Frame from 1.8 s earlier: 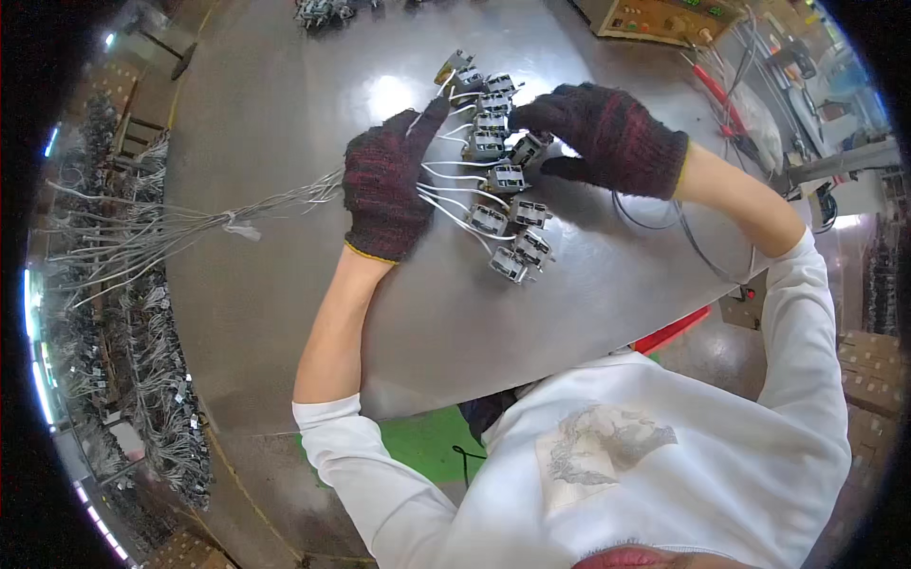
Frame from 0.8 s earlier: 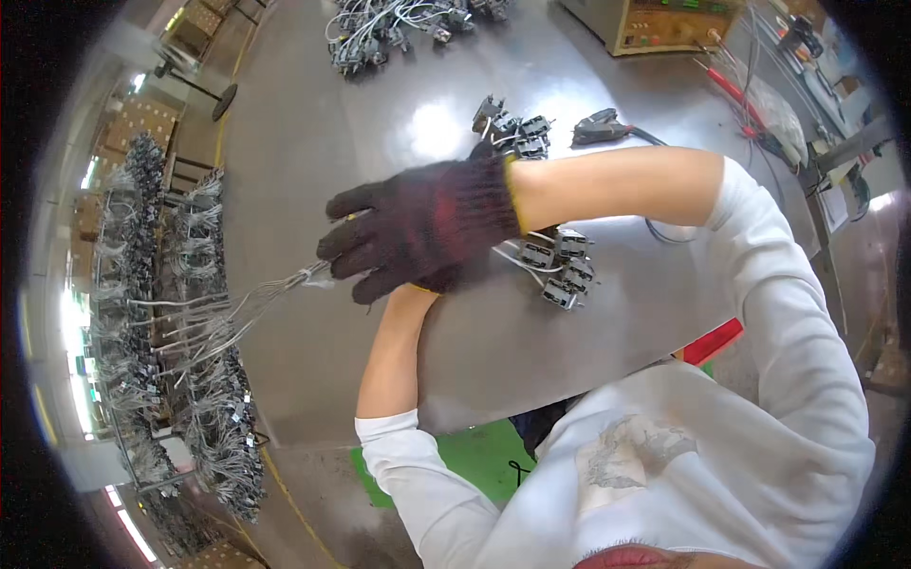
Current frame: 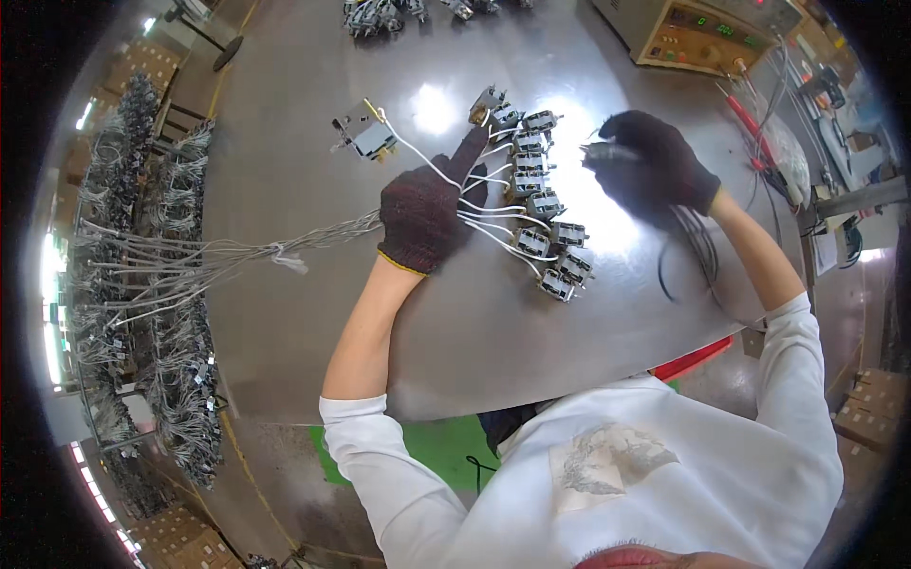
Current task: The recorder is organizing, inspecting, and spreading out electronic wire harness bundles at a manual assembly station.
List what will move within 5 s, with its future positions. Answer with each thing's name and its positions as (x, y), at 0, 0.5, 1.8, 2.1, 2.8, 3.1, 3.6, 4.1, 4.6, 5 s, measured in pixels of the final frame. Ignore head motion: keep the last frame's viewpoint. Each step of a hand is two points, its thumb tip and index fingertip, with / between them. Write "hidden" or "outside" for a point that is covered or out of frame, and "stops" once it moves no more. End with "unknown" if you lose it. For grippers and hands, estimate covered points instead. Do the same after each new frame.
small bundle of wired thermostats: (484, 203) (492, 202) (487, 193) (486, 191) (482, 174) (482, 178) (480, 177) (481, 176) (479, 189) (490, 217)
single thermostat with white wire: (366, 132) (367, 134) (366, 130) (358, 132) (355, 133) (353, 142) (336, 143) (337, 148) (363, 133) (408, 128)
black test probe with cable: (609, 154) (622, 173) (627, 210) (619, 204) (583, 190) (639, 205) (624, 195) (614, 212) (649, 155) hidden
left hand: (478, 179)/(482, 129) (478, 177)/(488, 129) (476, 172)/(482, 123) (472, 177)/(472, 122) (465, 175)/(447, 146) (460, 172)/(456, 117) (457, 171)/(453, 119) (457, 168)/(449, 124) (475, 179)/(477, 128) (506, 204)/(522, 159)
right hand: (609, 163)/(604, 139) (619, 186)/(601, 159) (612, 228)/(600, 200) (618, 221)/(593, 205) (581, 212)/(556, 201) (611, 226)/(593, 202) (622, 220)/(596, 207) (611, 239)/(590, 223) (639, 180)/(625, 157) (477, 172)/(401, 163)

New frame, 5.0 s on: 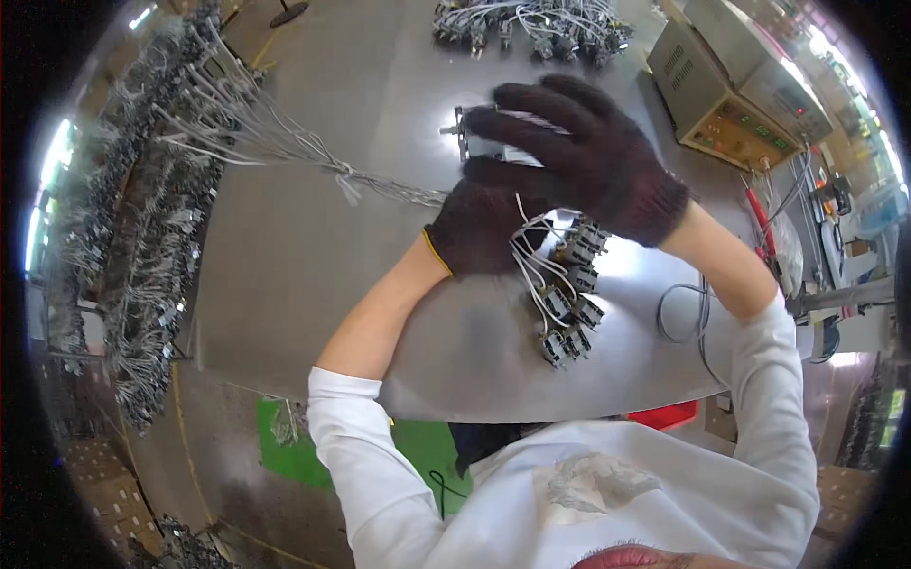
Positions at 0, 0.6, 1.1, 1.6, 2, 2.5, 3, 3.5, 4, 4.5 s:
small bundle of wired thermostats: (530, 239) (528, 251) (480, 218) (461, 182) (457, 183) (501, 226) (543, 223) (550, 118) (564, 9) hidden
single thermostat with white wire: (481, 135) (624, 226) (717, 311) (776, 411) hidden hidden hidden hidden hidden hidden
left hand: (547, 231)/(573, 195) (525, 237)/(547, 180) (453, 190)/(461, 156) (431, 176)/(436, 146) (435, 175)/(437, 143) (486, 195)/(476, 175) (492, 172)/(497, 153) (456, 136)/(463, 107) (490, 169)/(482, 168) (794, 356)/(802, 336)
right hand: (539, 193)/(484, 160) (614, 187)/(591, 168) (715, 314)/(718, 294) (757, 408)/(753, 402) (781, 367)/(785, 346) (713, 300)/(713, 286) (515, 249)/(526, 189) (522, 74)/(548, 60) (475, 153)/(478, 139) (467, 146)/(467, 135)

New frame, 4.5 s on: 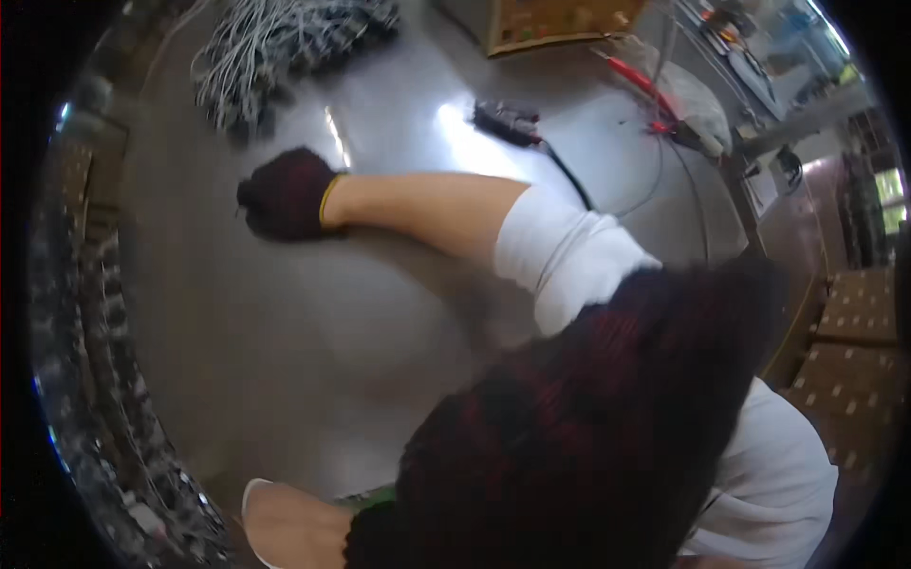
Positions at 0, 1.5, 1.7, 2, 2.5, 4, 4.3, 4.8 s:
large bundle of wired thermostats: hidden (374, 437) (379, 444) (388, 457) (366, 513) (228, 495) (275, 304) (290, 279)
left hand: (701, 407)/(725, 345) (380, 431)/(368, 436) (378, 436)/(371, 432) (351, 452)/(349, 444) (329, 548)/(333, 539) unknown
right hand: (257, 220)/(257, 203) (252, 418)/(241, 421) (249, 420)/(240, 422) (244, 420)/(237, 424) (249, 419)/(240, 414) (226, 401)/(208, 414) (263, 324)/(257, 328) (289, 317)/(284, 318)

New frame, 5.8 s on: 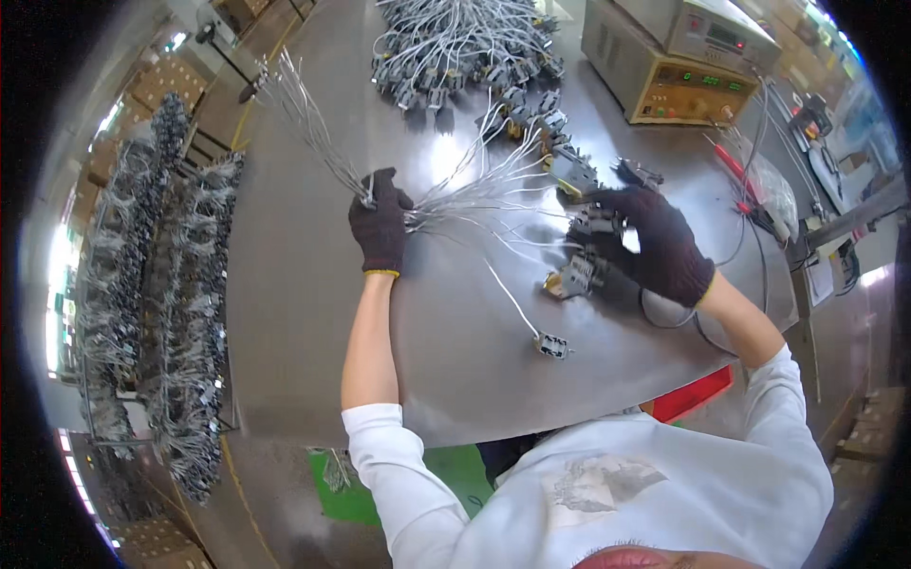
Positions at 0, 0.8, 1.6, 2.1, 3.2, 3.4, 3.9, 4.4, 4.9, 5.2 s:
large bundle of wired thermostats: (484, 202) (480, 212) (473, 229) (475, 228) (477, 228) (477, 231) (476, 226) (475, 238) stops
right hand: (598, 241)/(596, 198) (599, 265)/(578, 231) (560, 341)/(533, 290) (578, 300)/(562, 288) (574, 302)/(552, 280) (579, 310)/(574, 294) (553, 161)/(544, 124) (573, 178)/(571, 171) (559, 130)/(551, 102) (533, 142)/(536, 112)

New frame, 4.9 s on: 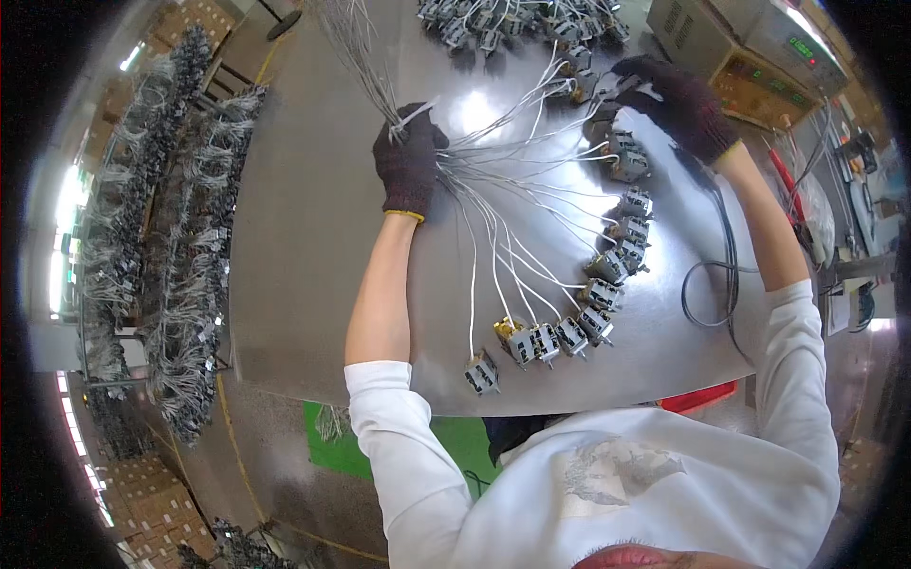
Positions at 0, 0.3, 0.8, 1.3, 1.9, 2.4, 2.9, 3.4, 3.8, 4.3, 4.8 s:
large bundle of wired thermostats: (510, 188) (513, 193) (514, 196) (516, 196) (508, 214) (510, 216) (511, 216) (511, 212) (513, 212) (509, 215) (494, 237)
left hand: (420, 109)/(431, 113) (421, 108)/(429, 111) (425, 104)/(432, 111) (427, 105)/(437, 111) (432, 109)/(436, 111) (435, 111)/(440, 109) (437, 113)/(443, 111) (437, 110)/(444, 115) (436, 112)/(443, 114) (437, 114)/(445, 119) (426, 147)/(400, 126)
right hand: (621, 94)/(616, 64) (594, 100)/(601, 69) (615, 101)/(611, 91) (606, 79)/(598, 85) (587, 161)/(564, 126) (617, 141)/(608, 131) (603, 41)/(599, 13) (605, 64)/(604, 39) (608, 87)/(605, 74) (606, 129)/(594, 118) (592, 139)/(596, 140)

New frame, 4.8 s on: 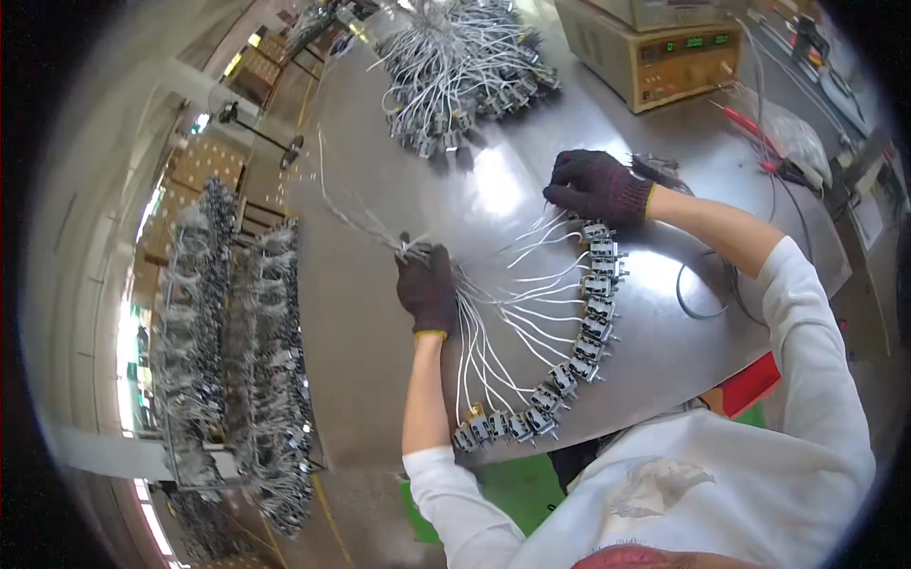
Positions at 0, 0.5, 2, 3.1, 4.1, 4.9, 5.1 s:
black test probe with cable: (655, 171) (655, 171) (653, 151) (627, 164) (639, 183) (636, 197) (635, 194)
large bundle of wired thermostats: (510, 306) (517, 306) (546, 303) stops
left hand: (436, 250)/(410, 239) (494, 295)/(503, 265) (511, 270)/(534, 238) stops
right hand: (554, 196)/(562, 193) (543, 206)/(553, 201) (649, 163)/(643, 142) (625, 182)/(610, 167) (648, 196)/(626, 188) (641, 206)/(619, 197) (628, 210)/(610, 195)

